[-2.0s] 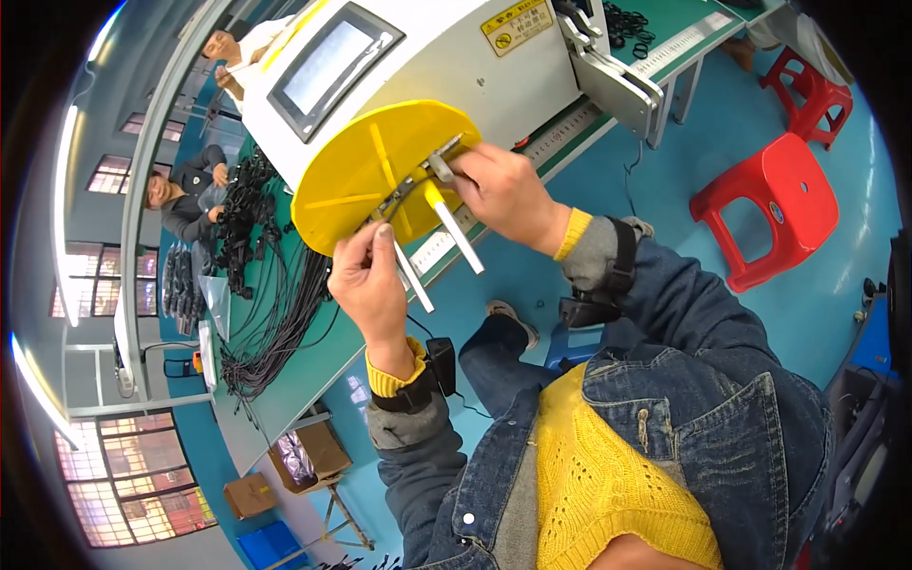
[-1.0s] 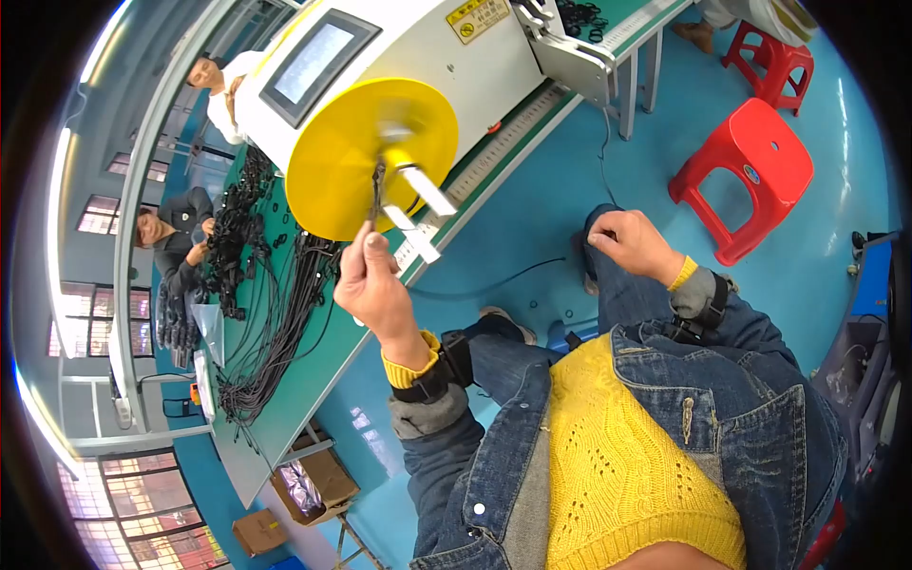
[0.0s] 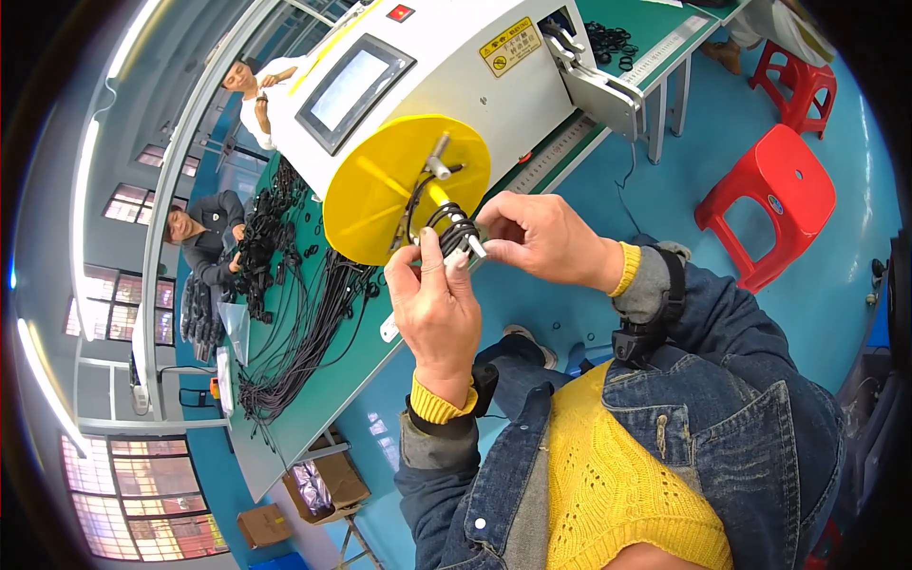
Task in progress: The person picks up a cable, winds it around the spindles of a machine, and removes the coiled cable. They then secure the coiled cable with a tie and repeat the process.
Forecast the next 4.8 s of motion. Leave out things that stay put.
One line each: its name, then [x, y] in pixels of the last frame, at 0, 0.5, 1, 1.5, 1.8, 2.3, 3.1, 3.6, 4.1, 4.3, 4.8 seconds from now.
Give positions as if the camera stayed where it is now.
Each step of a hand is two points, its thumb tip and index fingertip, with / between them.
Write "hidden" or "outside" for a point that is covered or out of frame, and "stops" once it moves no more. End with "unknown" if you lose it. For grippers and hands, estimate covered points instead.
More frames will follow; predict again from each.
black cable: [452, 232] [448, 228] [464, 239] [544, 332] [552, 359] [560, 339] [559, 321] [550, 308] [538, 322] [505, 331] [545, 343]
small black elastic band: hidden hidden hidden hidden hidden hidden [625, 69] [649, 100] [563, 316] [548, 354] [558, 317]
left hand: [444, 257]/[419, 229] [442, 253]/[412, 216] [464, 253]/[445, 256] [538, 315]/[537, 311] [571, 346]/[574, 351] [576, 342]/[577, 347] [579, 324]/[580, 327] [569, 310]/[572, 308] [558, 319]/[555, 313] [530, 323]/[525, 319] [565, 345]/[562, 343]
right hand: [494, 250]/[488, 221] [474, 243]/[454, 168] [473, 255]/[475, 216] [547, 313]/[549, 293] [563, 339]/[564, 325] [563, 325]/[559, 313] [627, 77]/[628, 76] [655, 104]/[659, 117] [566, 308]/[566, 318] [552, 338]/[550, 349] [573, 326]/[550, 315]

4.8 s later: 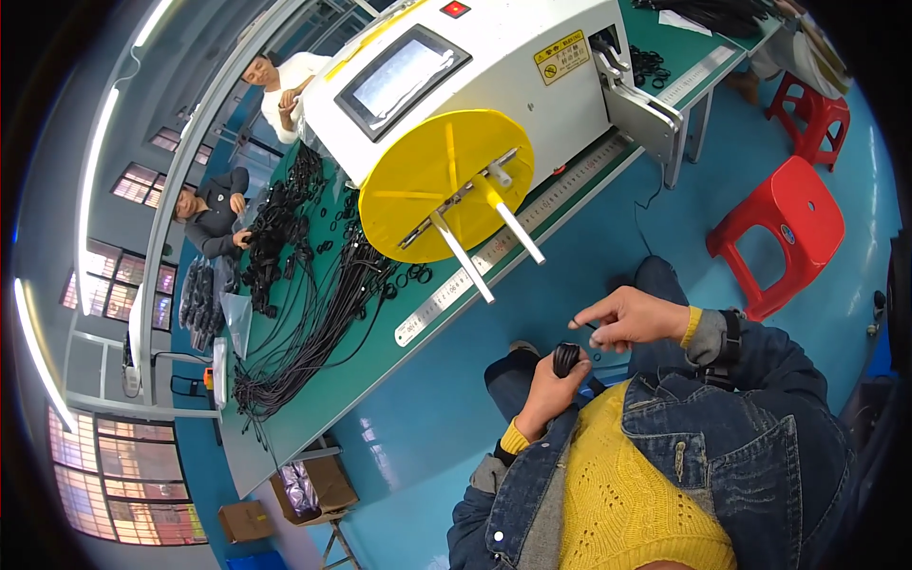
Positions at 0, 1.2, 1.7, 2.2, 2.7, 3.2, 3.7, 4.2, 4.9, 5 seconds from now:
black cable: [566, 359] hidden [325, 325] hidden hidden hidden hidden hidden hidden hidden
black cable: hidden hidden hidden [364, 359] [326, 384] [496, 439] [642, 359] [495, 305] [444, 223] [445, 212]
left hand: [586, 361]/[583, 359] [581, 367]/[583, 362] [323, 336]/[337, 336] [361, 354]/[359, 352] [337, 389]/[335, 378] [636, 404]/[631, 410] [633, 380]/[630, 367] [523, 321]/[516, 291] [433, 246]/[430, 233] [434, 248]/[430, 233]
right hand: [599, 342]/[576, 330] [539, 372]/[553, 353] [608, 346]/[619, 349] [608, 348]/[615, 351] [606, 332]/[608, 328] [638, 304]/[623, 277] [730, 215]/[723, 205] [570, 222]/[565, 203] [518, 202]/[539, 203] [549, 213]/[567, 215]

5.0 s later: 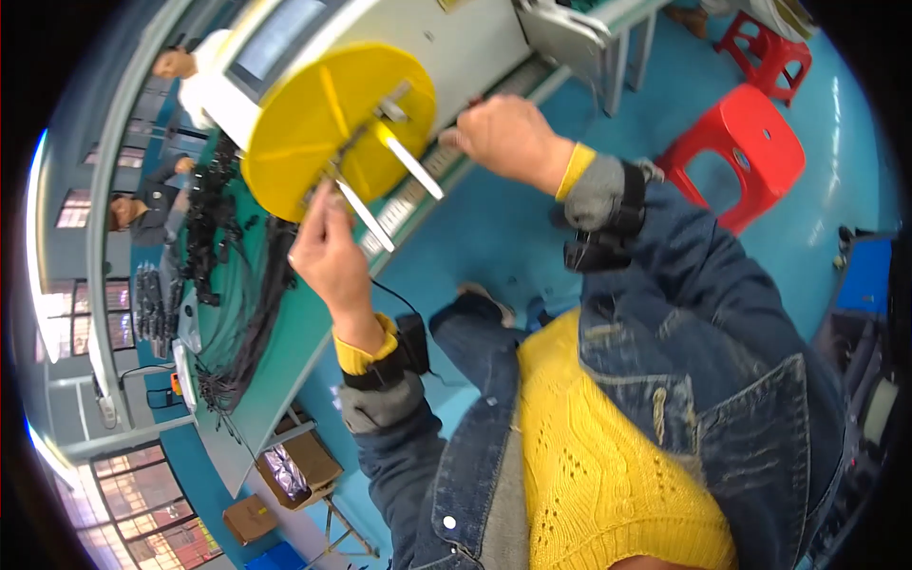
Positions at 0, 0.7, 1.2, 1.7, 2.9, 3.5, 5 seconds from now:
black cable: [339, 161] [329, 185] [370, 175] [377, 173] [381, 176] [384, 177] [429, 252]
left hand: [332, 201]/[327, 186] [331, 217]/[323, 197] [351, 229]/[338, 206] [368, 194]/[343, 166] [384, 196]/[358, 175] [385, 194]/[337, 174] [431, 265]/[397, 249]
right hand: [457, 143]/[479, 142] [583, 201]/[594, 203] [570, 209]/[578, 207] [448, 177]/[452, 163] [421, 179]/[419, 158] [408, 181]/[388, 105] [444, 259]/[446, 229]

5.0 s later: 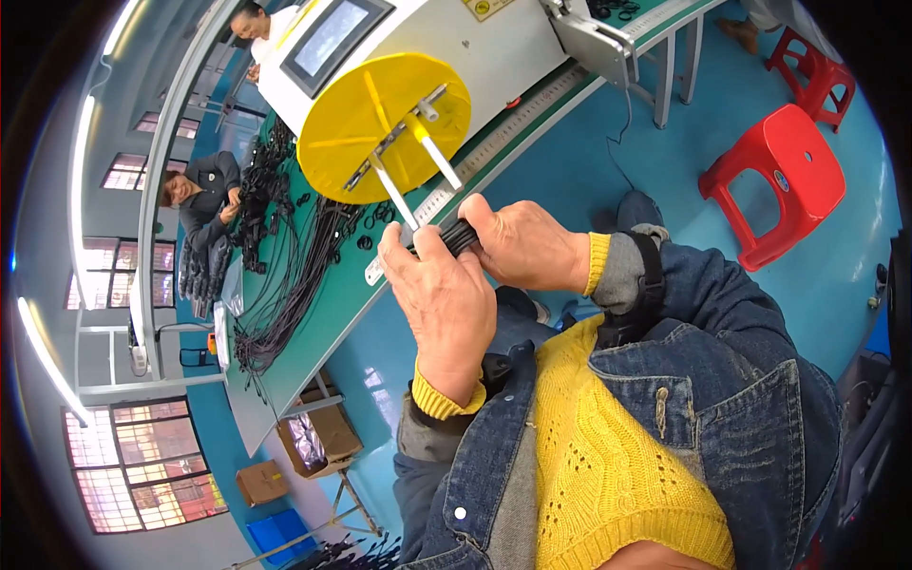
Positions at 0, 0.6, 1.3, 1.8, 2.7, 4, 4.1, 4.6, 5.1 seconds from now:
black cable: [456, 238] [472, 252] [498, 278] [515, 283] [549, 251] [497, 263] [496, 262] [523, 269] [512, 279]
small black elastic band: hidden hidden hidden hidden hidden [535, 267] [536, 269] [546, 248] [520, 263]
left hand: [456, 249]/[427, 232] [485, 271]/[461, 256] [499, 239]/[520, 261] [537, 283]/[536, 288] [570, 265]/[567, 261] [531, 267]/[520, 253] [527, 267]/[517, 254] [549, 282]/[543, 272] [545, 302]/[541, 279]
right hand: [471, 246]/[473, 220] [485, 246]/[486, 231] [503, 258]/[506, 249] [521, 271]/[520, 265] [639, 74]/[641, 79] [540, 266]/[540, 275] [540, 266]/[539, 275] [553, 256]/[543, 245] [549, 281]/[541, 260]

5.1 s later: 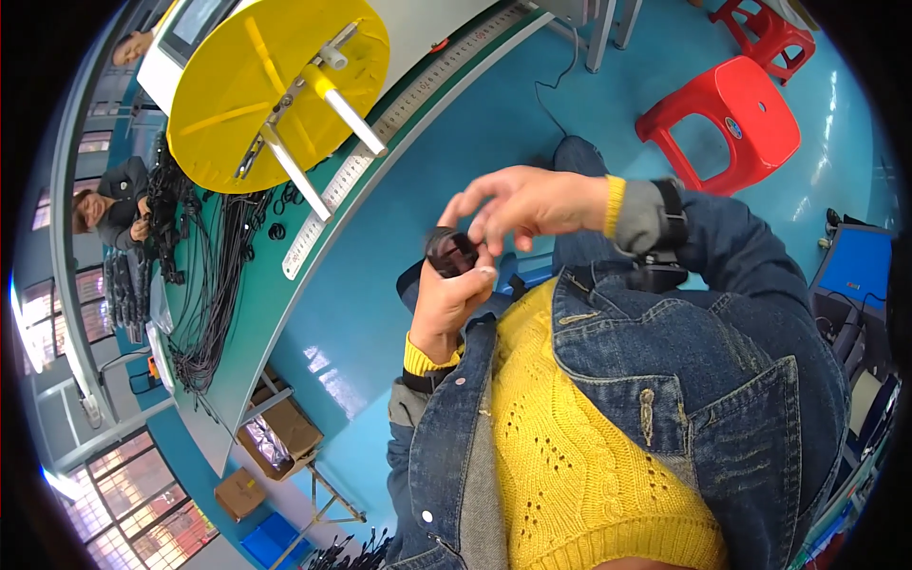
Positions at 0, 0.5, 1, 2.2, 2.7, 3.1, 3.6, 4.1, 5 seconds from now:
black cable: [452, 252] [482, 268] [468, 247] [418, 275] [379, 277] [349, 279] hidden hidden hidden
black cable: hidden hidden hidden hidden hidden hidden [244, 282] [169, 254] [479, 300]
left hand: [494, 275]/[485, 247] [527, 284]/[515, 266] [483, 247]/[495, 242] [454, 289]/[457, 286] [479, 270]/[471, 267] [367, 283]/[370, 286] [253, 276]/[246, 273] [174, 242]/[175, 244] [476, 314]/[486, 304]
right hand: [497, 250]/[484, 226] [444, 253]/[482, 233] [436, 216]/[473, 224] [420, 269]/[419, 255] [426, 284]/[444, 260] [479, 232]/[492, 234] [521, 225]/[531, 225] [516, 232]/[526, 231] [584, 243]/[551, 220]

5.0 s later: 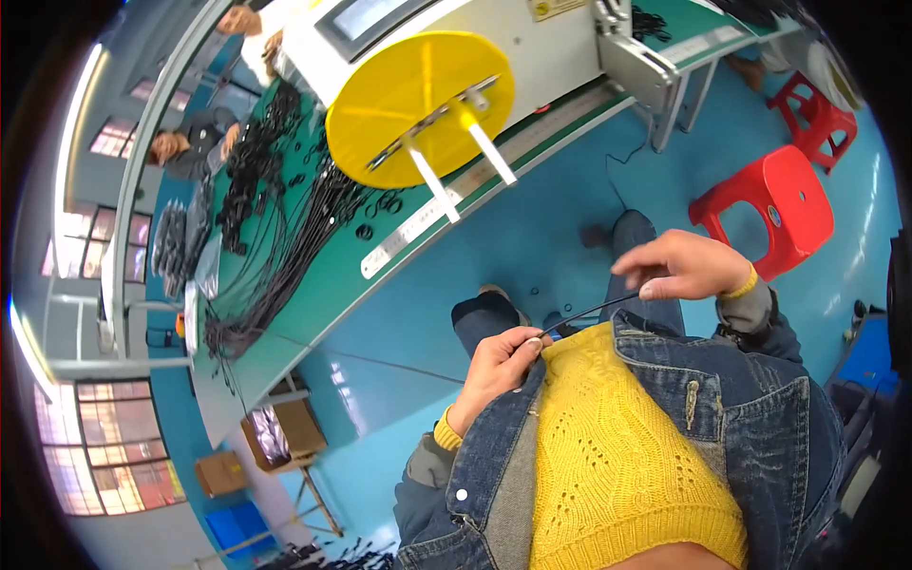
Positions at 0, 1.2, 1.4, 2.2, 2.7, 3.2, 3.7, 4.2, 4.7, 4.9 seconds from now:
black cable: [549, 329] [424, 138] [408, 143] [436, 168] [466, 164] [471, 163] [465, 168] [475, 166] [496, 192] [517, 243]
left hand: [541, 342]/[549, 337] [414, 162]/[417, 154] [402, 159]/[402, 146] [421, 203]/[412, 183] [437, 187]/[420, 153] [459, 178]/[436, 153] [450, 190]/[415, 144] [468, 188]/[450, 153] [497, 207]/[475, 196] [524, 259]/[501, 253]
right hand: [643, 294]/[619, 274] [542, 154]/[551, 150] [608, 195]/[614, 196] [616, 238]/[618, 240] [561, 197]/[566, 188] [495, 187]/[501, 171] [489, 185]/[485, 91] [475, 194]/[490, 126] [495, 209]/[511, 180] [522, 246]/[534, 224]

